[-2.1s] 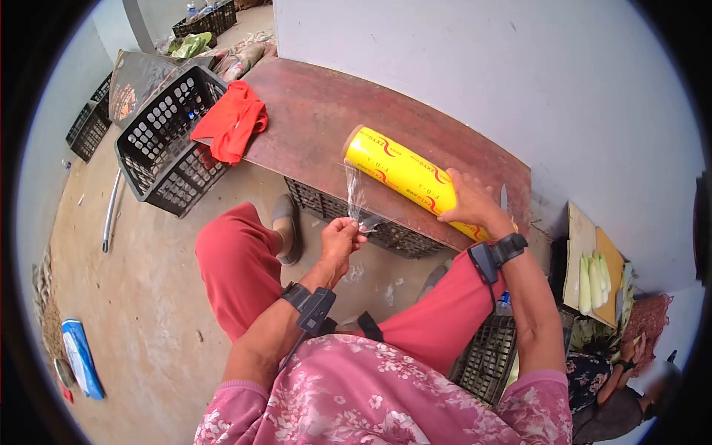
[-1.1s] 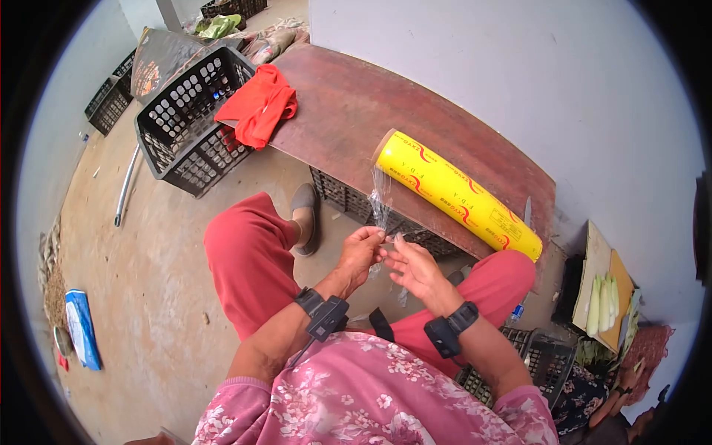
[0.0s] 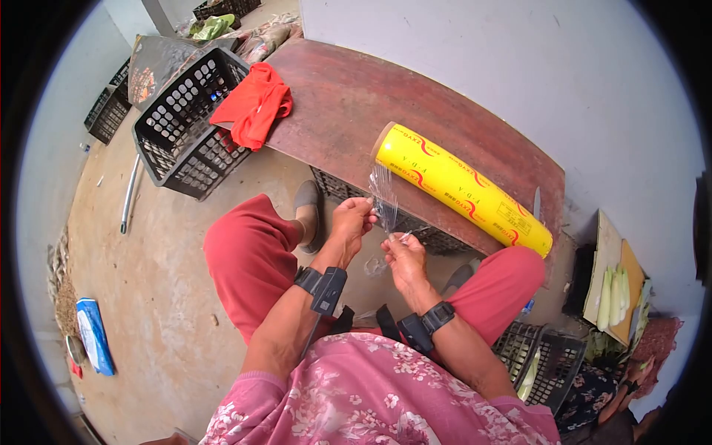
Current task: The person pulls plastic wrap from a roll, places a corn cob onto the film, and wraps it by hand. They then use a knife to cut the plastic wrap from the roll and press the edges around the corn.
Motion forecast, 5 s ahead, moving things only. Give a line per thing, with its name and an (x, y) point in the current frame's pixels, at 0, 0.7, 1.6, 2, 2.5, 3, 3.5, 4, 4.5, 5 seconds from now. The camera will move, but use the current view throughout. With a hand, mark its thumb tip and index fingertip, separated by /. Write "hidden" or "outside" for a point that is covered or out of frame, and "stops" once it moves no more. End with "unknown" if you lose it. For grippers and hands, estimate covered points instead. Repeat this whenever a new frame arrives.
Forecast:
left hand: (369, 199)/(368, 203) (362, 200)/(361, 197) (351, 203)/(351, 207) (348, 209)/(349, 213) (371, 215)/(367, 214) (365, 213)/(366, 216) stops
right hand: (389, 235)/(391, 234) (389, 234)/(391, 234) (387, 246)/(382, 249) (387, 250)/(382, 253) (388, 249)/(382, 251) (392, 246)/(388, 246) (388, 248)/(387, 245) (381, 230)/(371, 225) (393, 232)/(392, 232) (389, 238)/(393, 237)

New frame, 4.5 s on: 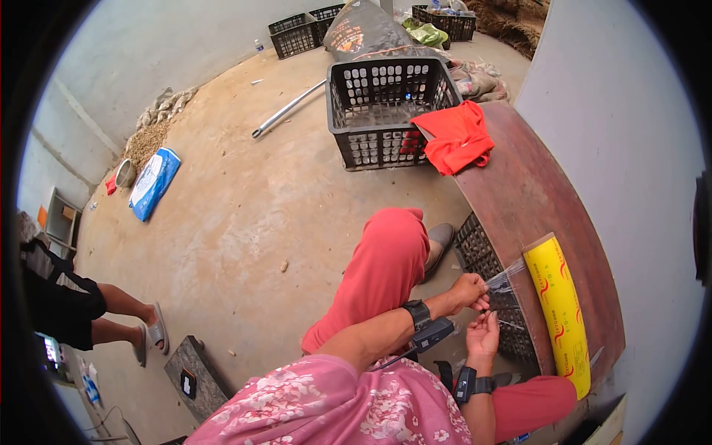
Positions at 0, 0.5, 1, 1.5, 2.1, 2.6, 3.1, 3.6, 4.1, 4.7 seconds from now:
pale husked corn cob: hidden hidden hidden hidden outside outside outside hidden (606, 365) (530, 300)
left hand: (487, 285)/(485, 289) (486, 284)/(484, 288) (483, 284)/(482, 287) (479, 281)/(481, 283) (477, 278)/(478, 278) (471, 272)/(471, 271) (471, 272)/(471, 272) (479, 281)/(480, 283) (481, 285)/(481, 288) (483, 284)/(483, 290)
right hand: (494, 312)/(493, 312) (488, 315)/(490, 316) (489, 320)/(486, 317) (483, 320)/(481, 318) (585, 417)/(589, 407) outside outside unknown

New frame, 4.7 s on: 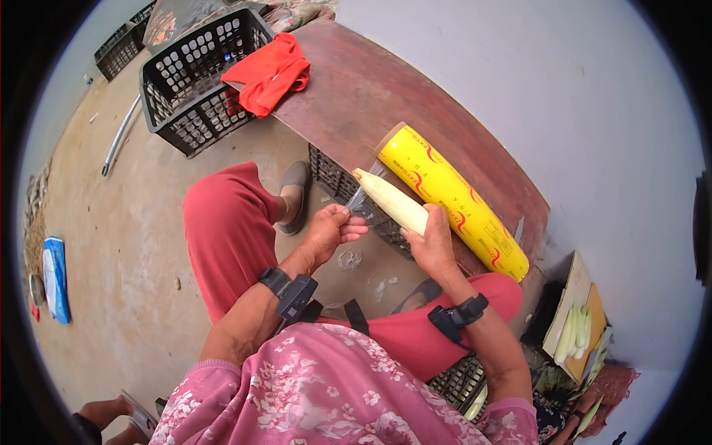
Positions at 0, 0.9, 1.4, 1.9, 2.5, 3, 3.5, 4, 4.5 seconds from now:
pale husked corn cob: (398, 205) (402, 198) (405, 200) (404, 200) (403, 200) (401, 200) (400, 200) (400, 201) (388, 226)
right hand: (404, 232)/(424, 207) (406, 227)/(425, 197) (408, 227)/(427, 199) (409, 228)/(427, 198) (407, 228)/(426, 199) (408, 230)/(425, 201) (408, 230)/(424, 201) (406, 231)/(422, 208) (398, 255)/(412, 234)

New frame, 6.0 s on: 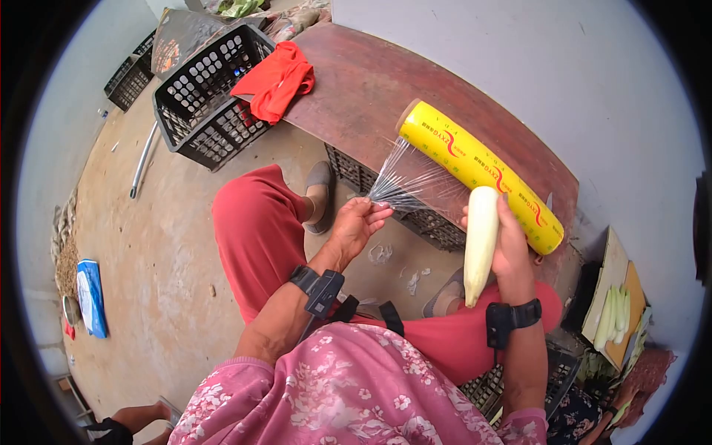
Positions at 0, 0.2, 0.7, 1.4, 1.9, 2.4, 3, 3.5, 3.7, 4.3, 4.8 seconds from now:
pale husked corn cob: (481, 241) (461, 236) (415, 170) (418, 176) (424, 180) (428, 176) (429, 176) (432, 176) stops
left hand: (368, 198)/(372, 201) (366, 199)/(369, 202) (365, 200)/(368, 204) (369, 197)/(369, 201) (372, 188)/(375, 191) (372, 185)/(375, 188) (378, 175)/(379, 177) (392, 155)/(393, 160) (393, 152)/(394, 155) (399, 162)/(397, 148) (400, 156)/(396, 155)
right hand: (503, 194)/(477, 196) (473, 186)/(451, 193) (397, 180)/(409, 148) (419, 190)/(423, 160) (396, 218)/(408, 192) (414, 197)/(413, 192) (427, 206)/(430, 202) (433, 196)/(439, 194) (440, 188)/(444, 189) stops

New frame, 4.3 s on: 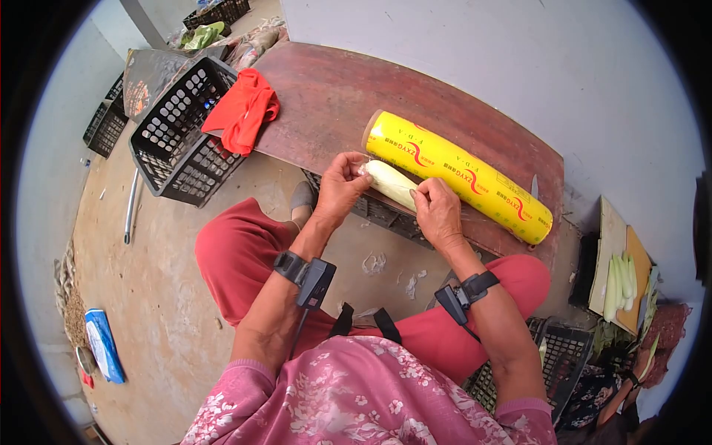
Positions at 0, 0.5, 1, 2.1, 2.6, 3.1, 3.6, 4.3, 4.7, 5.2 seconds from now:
left hand: (371, 176)/(367, 162) (371, 169)/(367, 169) (372, 171)/(370, 170) (372, 171)/(369, 171) (373, 171)/(371, 171) (375, 169)/(373, 167) (350, 162)/(349, 155) (387, 202)/(393, 169) (379, 201)/(385, 169) (369, 195)/(369, 169)
right hand: (415, 193)/(422, 193) (416, 192)/(424, 194) (419, 189)/(427, 192) (428, 187)/(423, 185) (435, 199)/(432, 195) (407, 210)/(408, 177) (407, 208)/(407, 177) (409, 207)/(408, 177) (409, 207)/(417, 182) (414, 212)/(425, 189)

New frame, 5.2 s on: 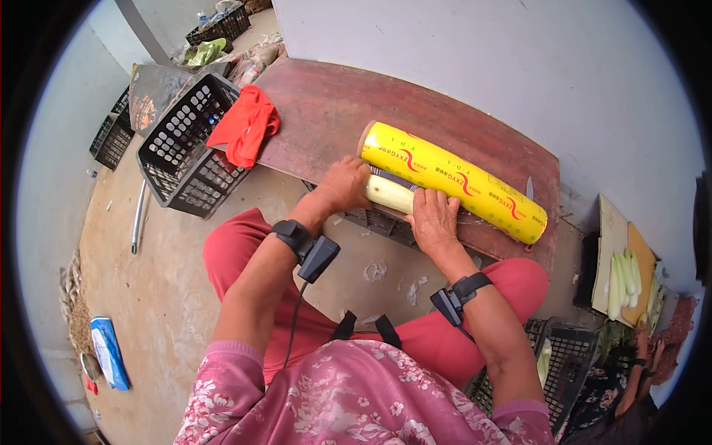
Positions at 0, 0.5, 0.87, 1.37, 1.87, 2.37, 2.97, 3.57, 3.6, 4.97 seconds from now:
left hand: (366, 203)/(365, 178) (350, 191)/(348, 178) (379, 199)/(380, 172) (352, 188)/(354, 187) (352, 189)/(353, 187) (351, 191)/(354, 189) (353, 187)/(353, 185) (359, 180)/(359, 182) (360, 181)/(360, 182) (369, 170)/(367, 175)

